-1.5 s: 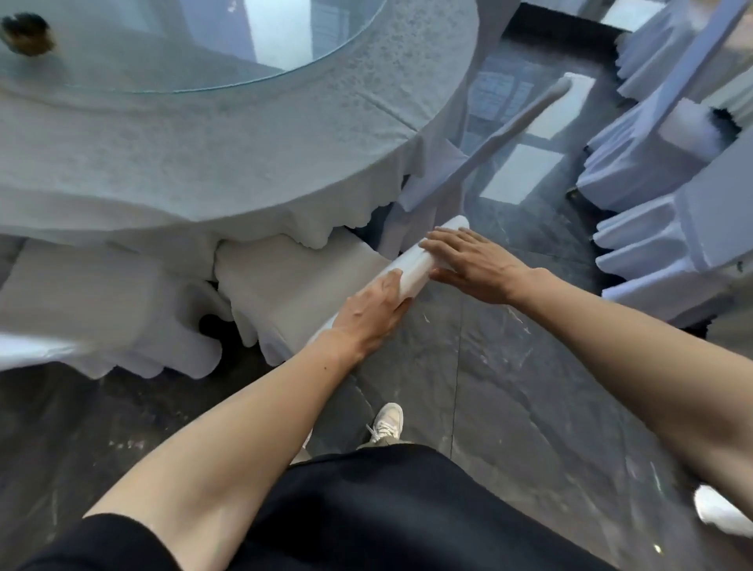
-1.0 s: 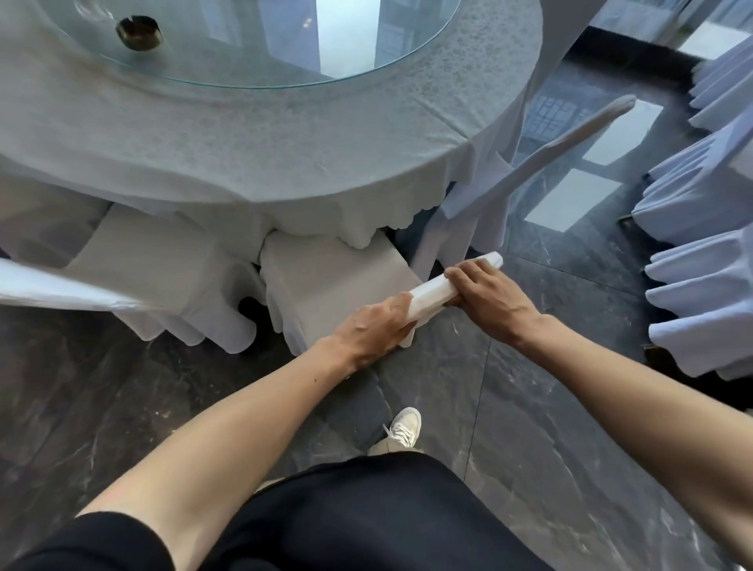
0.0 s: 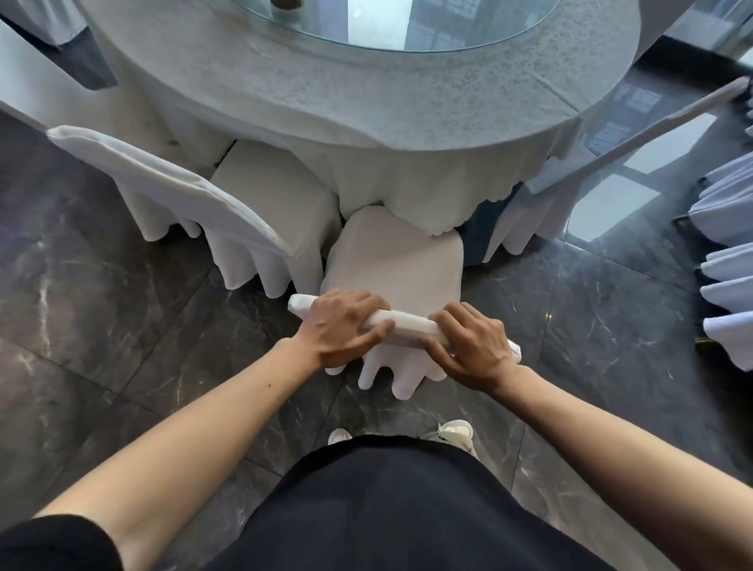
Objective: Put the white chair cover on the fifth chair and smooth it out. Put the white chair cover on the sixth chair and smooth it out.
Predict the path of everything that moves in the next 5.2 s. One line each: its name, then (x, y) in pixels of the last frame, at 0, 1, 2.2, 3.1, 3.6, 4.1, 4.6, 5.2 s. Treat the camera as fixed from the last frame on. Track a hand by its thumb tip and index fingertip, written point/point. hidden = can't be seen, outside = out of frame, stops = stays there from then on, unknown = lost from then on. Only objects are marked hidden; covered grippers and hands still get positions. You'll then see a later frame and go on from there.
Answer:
chair with cream-white cover: (394, 283) (398, 223) (381, 211) (343, 246) (398, 300) stops
left hand: (388, 315)/(382, 314) (367, 215)/(362, 236) (315, 204)/(318, 227) (309, 227)/(315, 214) (62, 210)/(73, 187) outside outside outside
right hand: (426, 331)/(436, 323) (434, 232)/(437, 255) (356, 242)/(377, 249) (343, 238)/(358, 230) (118, 203)/(138, 176) outside outside outside

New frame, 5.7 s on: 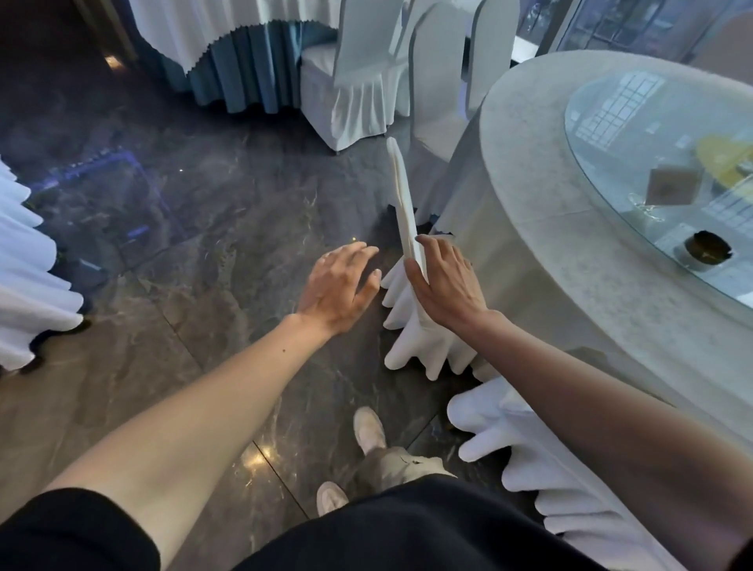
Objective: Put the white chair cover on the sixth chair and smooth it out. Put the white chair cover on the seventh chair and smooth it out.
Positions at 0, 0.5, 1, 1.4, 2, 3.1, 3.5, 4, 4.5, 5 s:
chair with cream-white cover: (414, 300) (414, 300) (426, 254) (427, 256) (429, 269) (442, 329) (452, 319) (454, 316) (463, 318) (453, 361)
left hand: (375, 267)/(372, 249) (371, 195)/(371, 183) (401, 187)/(412, 176) (395, 177)/(404, 181) (395, 206)/(396, 198) (433, 331)/(430, 321) (460, 304)/(451, 301) (466, 299)/(455, 297) (465, 305)/(464, 297) (503, 337)/(522, 324)
right hand: (409, 259)/(419, 244) (395, 198)/(408, 193) (399, 202)/(410, 205) (393, 201)/(407, 202) (396, 230)/(411, 229) (476, 345)/(467, 363) (502, 329)/(492, 344) (509, 321)/(500, 338) (505, 323)/(499, 341) (533, 352)/(551, 348)

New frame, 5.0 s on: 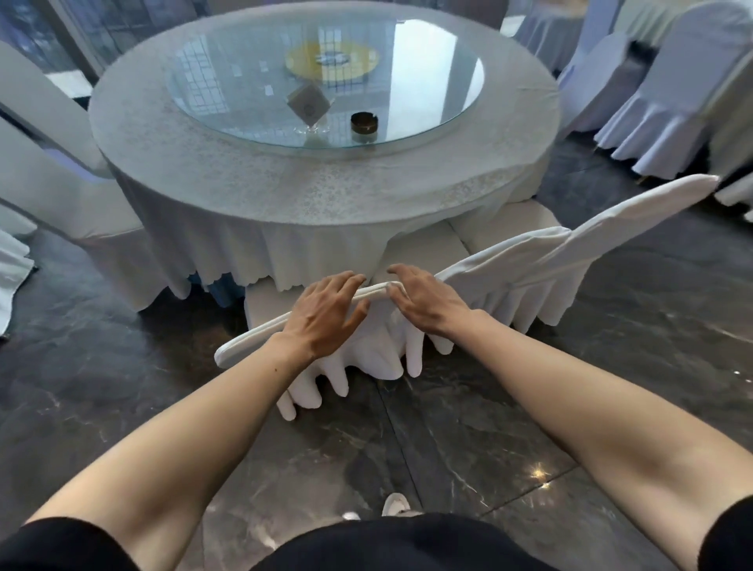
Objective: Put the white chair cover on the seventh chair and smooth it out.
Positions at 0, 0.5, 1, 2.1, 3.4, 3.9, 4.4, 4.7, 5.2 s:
chair with bluish-white cover: hidden (571, 104) (571, 104) (571, 104) (571, 104) (571, 104) (571, 91) (574, 89) (584, 75)
left hand: (371, 297)/(364, 275) (482, 263)/(482, 235) outside outside (720, 15)/(700, 17) (656, 24)/(636, 28) (626, 45)/(610, 52) (624, 44)/(614, 51) (629, 36)/(624, 39)
right hand: (390, 282)/(392, 267) (521, 226)/(532, 200) outside outside (726, 10)/(714, 7) (654, 17)/(641, 14) (622, 40)/(609, 43) (623, 37)/(611, 43) (629, 25)/(614, 33)

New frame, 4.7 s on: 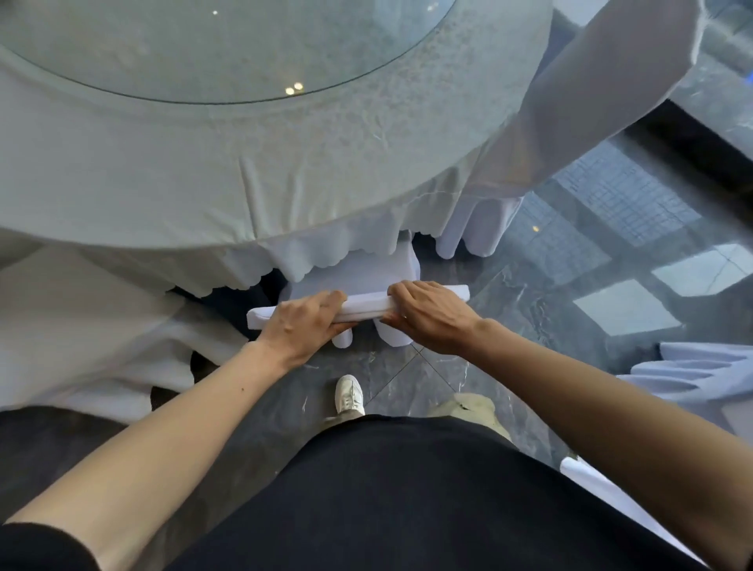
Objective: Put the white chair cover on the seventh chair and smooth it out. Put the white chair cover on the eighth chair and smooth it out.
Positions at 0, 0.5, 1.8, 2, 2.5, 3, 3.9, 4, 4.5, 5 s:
chair with bluish-white cover: (359, 292) (382, 300) (408, 318) (397, 307) (381, 291) (391, 286) stops
left hand: (352, 320)/(334, 304) (456, 346)/(431, 332) (512, 348)/(497, 359) (479, 324)/(471, 335) (442, 287)/(439, 307) (468, 291)/(453, 307) (632, 210)/(586, 196) (668, 179)/(620, 167) outside/(751, 65) outside/(733, 1)
right hand: (382, 313)/(401, 301) (490, 332)/(487, 311) (542, 319)/(539, 321) (516, 296)/(518, 300) (486, 259)/(493, 266) (503, 265)/(498, 271) (664, 177)/(637, 152) (701, 147)/(674, 124) outside outside

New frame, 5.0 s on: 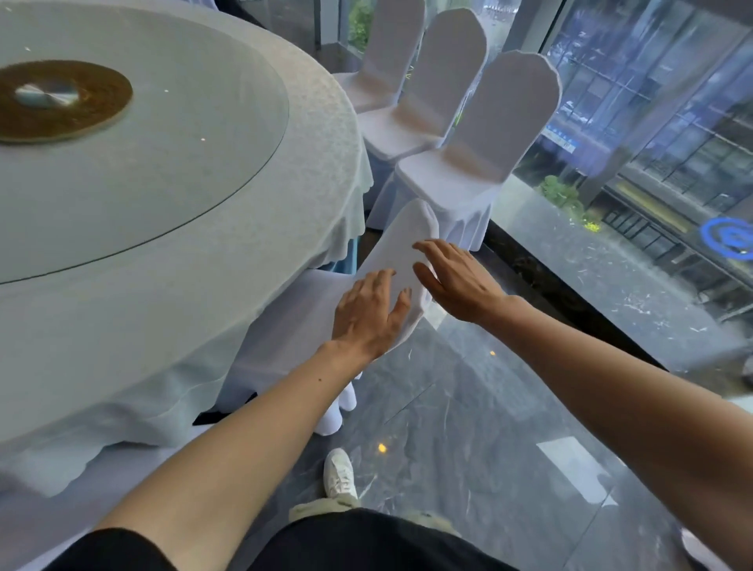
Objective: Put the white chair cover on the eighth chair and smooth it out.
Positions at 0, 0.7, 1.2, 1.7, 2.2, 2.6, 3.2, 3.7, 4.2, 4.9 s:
chair with bluish-white cover: (341, 312) (341, 312) (340, 312) (322, 377) (314, 417) (315, 417) (283, 387) (296, 400) (288, 395) (267, 387)
left hand: (408, 287)/(392, 272) (448, 245)/(420, 240) (422, 267)/(413, 265) (402, 438)/(393, 424) (381, 519)/(371, 503) (339, 497)/(351, 503) (263, 423)/(279, 430) (282, 462)/(296, 465) (249, 458)/(269, 462) (202, 447)/(225, 451)
right hand: (417, 264)/(418, 247) (436, 225)/(424, 218) (434, 237)/(424, 235) (431, 411)/(424, 388) (407, 497)/(402, 469) (393, 472)/(403, 451) (317, 395)/(338, 387) (336, 438)/(363, 425) (314, 434)/(343, 429) (271, 421)/(300, 414)

